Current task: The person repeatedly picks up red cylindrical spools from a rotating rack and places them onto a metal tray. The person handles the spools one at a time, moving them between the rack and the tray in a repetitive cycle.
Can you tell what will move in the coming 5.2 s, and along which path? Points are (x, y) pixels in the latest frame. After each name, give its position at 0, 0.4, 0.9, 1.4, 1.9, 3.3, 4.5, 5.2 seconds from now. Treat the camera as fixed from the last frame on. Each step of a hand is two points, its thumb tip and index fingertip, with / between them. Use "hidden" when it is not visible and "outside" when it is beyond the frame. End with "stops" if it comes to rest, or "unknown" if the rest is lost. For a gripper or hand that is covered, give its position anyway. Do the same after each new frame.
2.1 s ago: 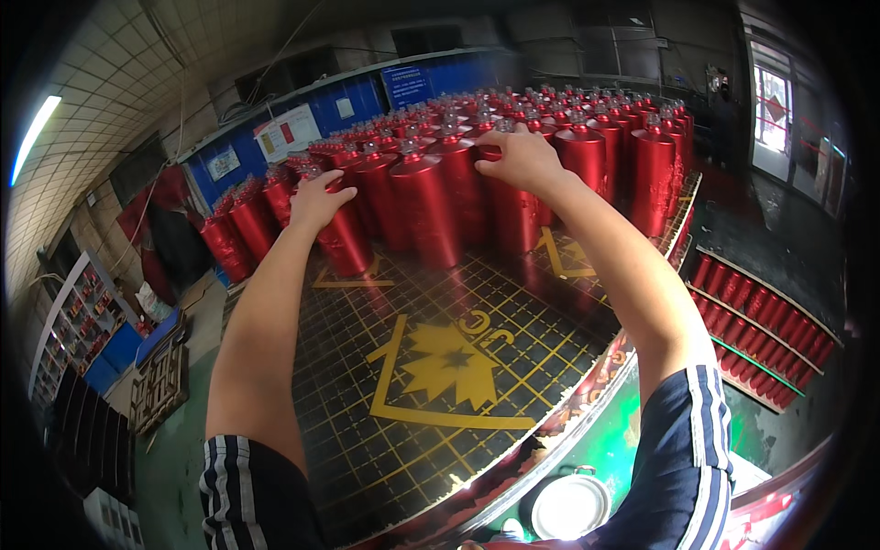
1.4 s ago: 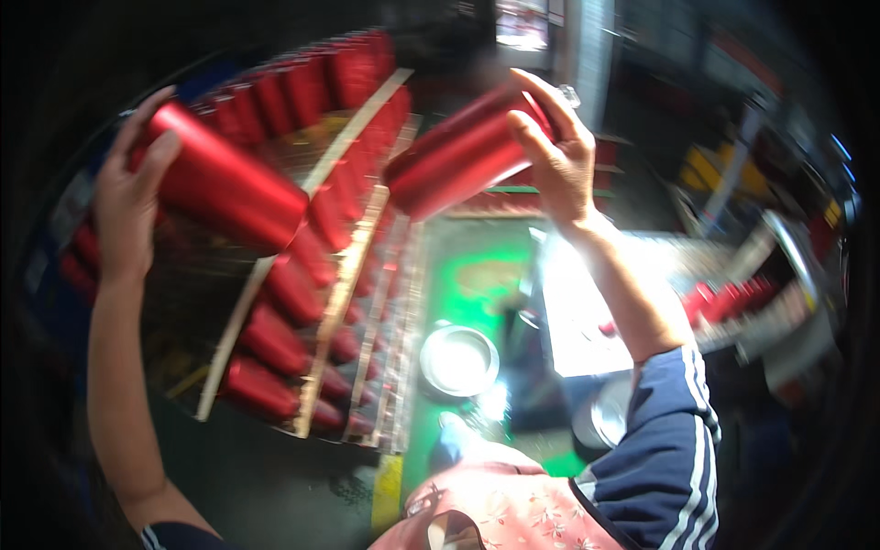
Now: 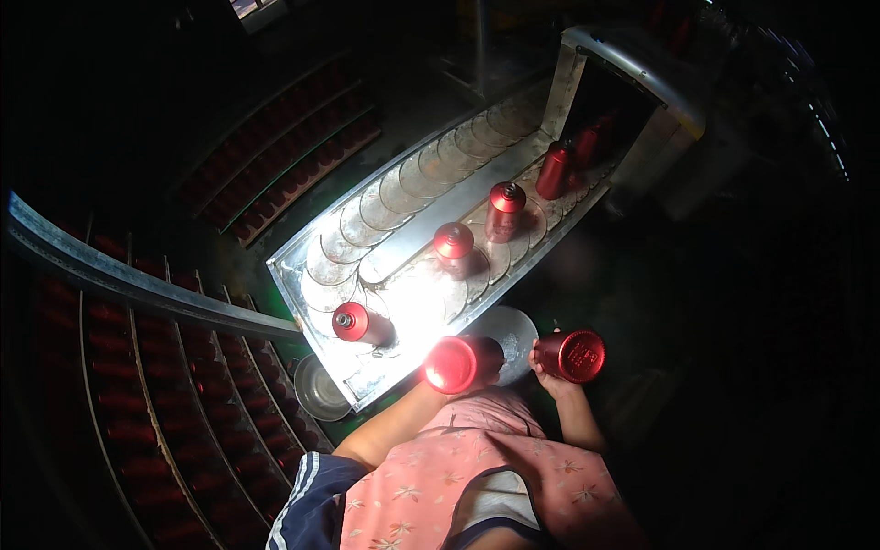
red metallic bottle: (461, 363) (394, 207) (422, 199) (666, 32) stops
red metallic bottle: (571, 356) (578, 271) (634, 115) (658, 86) (658, 86) hidden hidden hidden
red metallic bottle: hidden hidden hidden hidden hidden hidden (649, 191) (643, 89)
red metallic bottle: hidden hidden hidden hidden hidden hidden (725, 151) (720, 61)
left hand: (485, 357)/(496, 362) (358, 174)/(357, 165) (427, 209)/(426, 195) (444, 471)/(430, 451) unknown
right hand: (570, 338)/(553, 330) (594, 298)/(582, 288) (521, 232)/(523, 215) (567, 208)/(562, 196) (495, 236)/(476, 224) unknown

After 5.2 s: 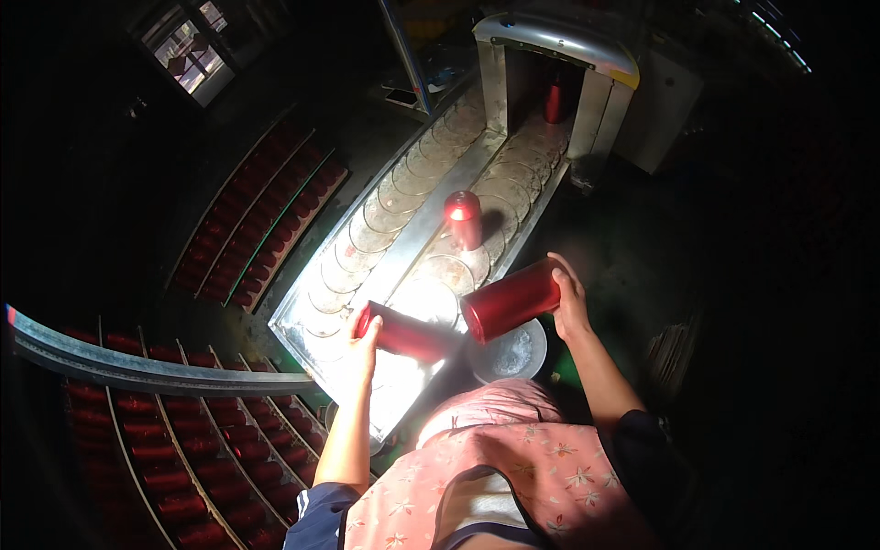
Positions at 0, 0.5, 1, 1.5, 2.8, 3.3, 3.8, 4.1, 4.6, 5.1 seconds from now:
red metallic bottle: (406, 334) (420, 297) (420, 297) hidden hidden hidden hidden hidden hidden hidden
red metallic bottle: (512, 298) (448, 244) (368, 390) hidden hidden hidden hidden hidden hidden hidden
red metallic bottle: hidden hidden hidden outside outside (392, 502) (467, 394) (524, 338) (491, 209) (534, 150)
red metallic bottle: hidden hidden hidden (128, 464) (183, 535) (466, 453) (551, 354) (615, 283) (522, 151) (556, 114)
left hand: (381, 319)/(367, 304) (402, 365)/(394, 351) outside outside/(152, 548) (150, 546)/(135, 533) (340, 461)/(363, 434) (487, 365)/(498, 358) (511, 301)/(528, 298) (494, 203)/(481, 186) (433, 494)/(420, 481)
right hand: (555, 268)/(549, 254) (452, 235)/(442, 219) (334, 420)/(318, 424) (131, 467)/(120, 467) (174, 508)/(148, 493) (520, 385)/(504, 376) (561, 319)/(540, 322) (614, 262)/(599, 260) (506, 168)/(498, 150) (541, 233)/(527, 225)

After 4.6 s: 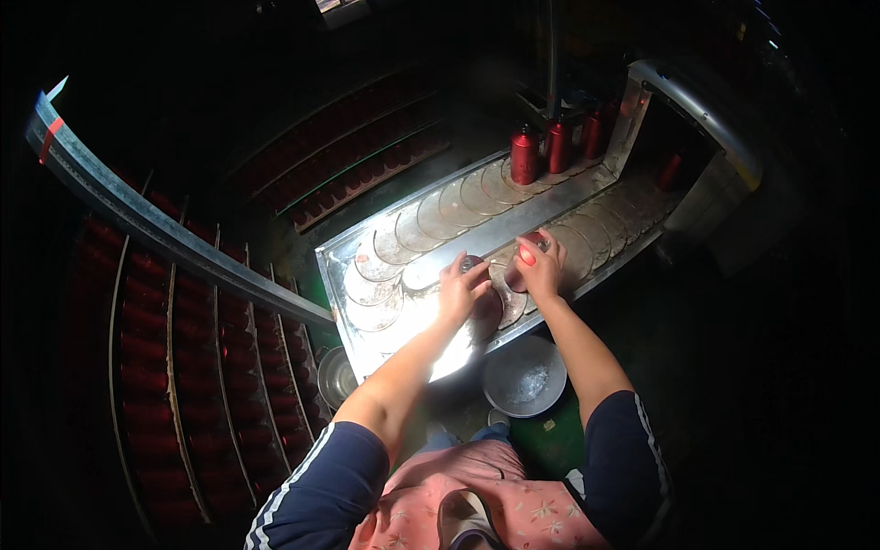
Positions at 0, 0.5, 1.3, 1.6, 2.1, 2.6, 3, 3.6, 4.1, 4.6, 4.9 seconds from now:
red metallic bottle: (478, 291) (544, 264) hidden hidden hidden hidden hidden hidden hidden hidden hidden
red metallic bottle: (528, 261) (582, 244) hidden hidden hidden hidden hidden hidden hidden hidden hidden
red metallic bottle: hidden hidden (76, 430) (88, 411) (77, 413) hidden outside (622, 380) (683, 279) (690, 145) (727, 92)
red metallic bottle: hidden hidden (81, 338) (81, 338) (78, 334) (122, 419) (554, 412) (669, 371) (721, 299) (692, 150) (697, 139)
red metallic bottle: hidden hidden hidden hidden hidden (592, 134) (592, 134) (592, 134) (592, 134) (592, 134) (580, 147)
left hand: (489, 286)/(487, 264) (282, 469)/(279, 455) (65, 402)/(59, 401) (76, 394)/(69, 396) (69, 402)/(59, 397) unknown
right hand: (522, 259)/(523, 239) (509, 336)/(500, 323) (71, 340)/(65, 330) (76, 346)/(69, 336) (72, 329)/(61, 315) (101, 421)/(62, 375) (615, 397)/(611, 367) (655, 355)/(651, 353) (732, 290)/(721, 279) (684, 157)/(685, 140) (702, 158)/(701, 138)

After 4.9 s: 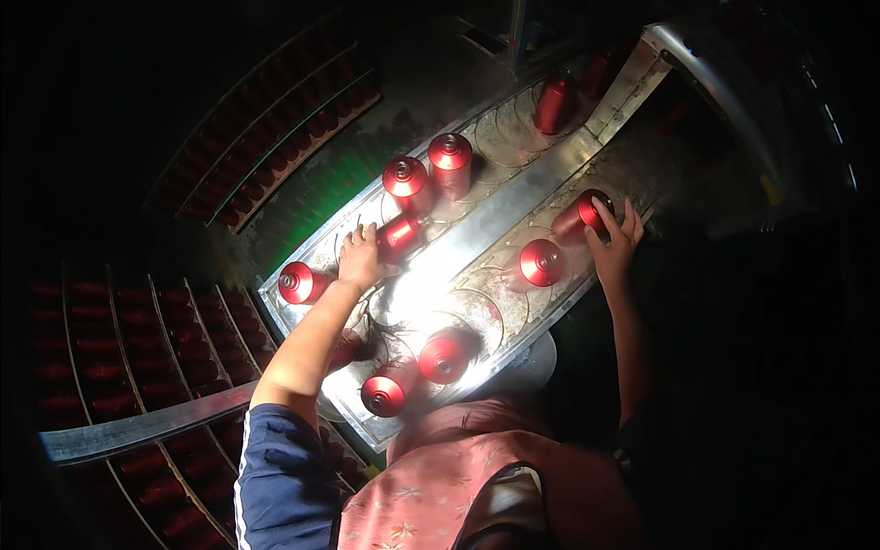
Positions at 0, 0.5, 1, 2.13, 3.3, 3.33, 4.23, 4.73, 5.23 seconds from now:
red metallic bottle: (583, 216) (681, 177) (681, 177) hidden hidden hidden hidden hidden hidden
red metallic bottle: (392, 241) (427, 243) (537, 275) (645, 347) (733, 282) (733, 282) (802, 220) hidden hidden
left hand: (398, 271)/(377, 221) (430, 271)/(425, 221) (518, 343)/(524, 228) (615, 379)/(582, 257) (655, 375)/(639, 296) (660, 375)/(635, 289) (744, 311)/(720, 226) (774, 231)/(749, 187) (707, 343)/(679, 338)
right hand: (591, 234)/(595, 207) (577, 276)/(584, 224) (549, 324)/(574, 237) (577, 397)/(649, 292) (752, 267)/(702, 223) (753, 266)/(702, 222) (823, 234)/(778, 171) unknown

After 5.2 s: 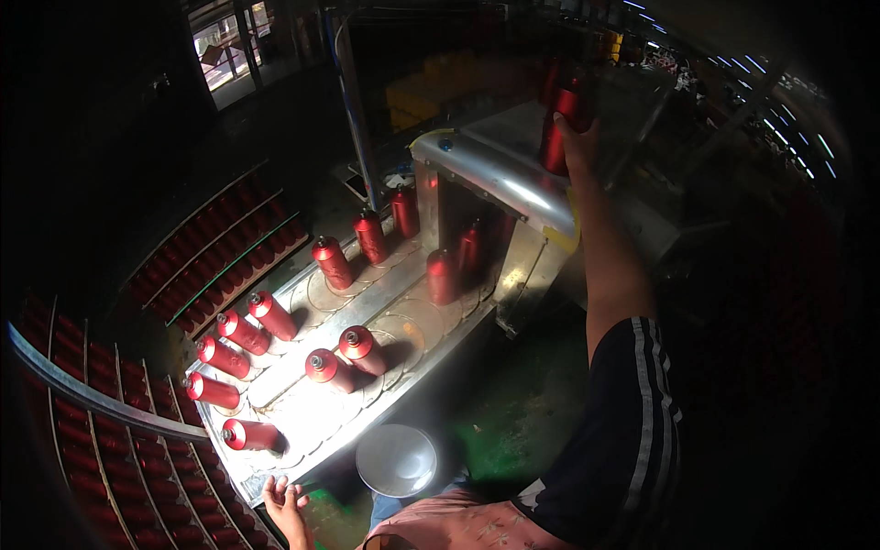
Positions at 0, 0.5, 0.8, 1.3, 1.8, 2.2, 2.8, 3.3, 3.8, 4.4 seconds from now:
left hand: (293, 487)/(274, 475) (304, 535)/(284, 529) outside (179, 534)/(172, 528) (154, 462)/(152, 458) (174, 369)/(174, 365) (169, 312)/(171, 309) (159, 269)/(162, 267) (106, 216)/(108, 214) unknown
right hand: (553, 112)/(583, 104) (526, 248)/(539, 228) (353, 425)/(350, 408) (230, 441)/(225, 416) (198, 420)/(198, 388) (221, 430)/(222, 412) (188, 355)/(195, 351) (207, 322)/(209, 322) (164, 178)/(161, 180) (35, 259)/(28, 261)

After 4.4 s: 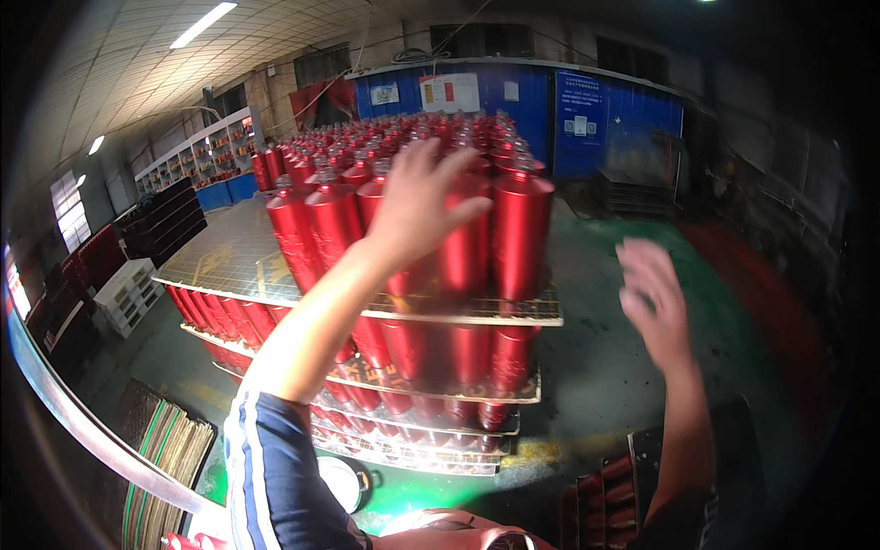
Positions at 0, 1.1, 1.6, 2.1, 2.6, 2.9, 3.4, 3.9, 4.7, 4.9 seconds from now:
red metallic bottle: (399, 234) (278, 432) (243, 425) (238, 433) outside hidden (168, 532) (172, 518) hidden hidden
red metallic bottle: (520, 231) (402, 410) (290, 390) (318, 408) (433, 481) (387, 518) (201, 506) (215, 509) hidden hidden
left hand: (483, 206)/(472, 154) (225, 419)/(226, 403) (243, 430)/(262, 422) (239, 438)/(254, 430) outside unknown
right hand: (628, 297)/(623, 258) (446, 342)/(425, 328) (296, 384)/(281, 396) (308, 408)/(290, 416) (423, 479)/(408, 491) (361, 507)/(348, 511) (179, 505)/(171, 488) (184, 528)/(172, 518) (392, 232)/(394, 208) (404, 238)/(404, 216)

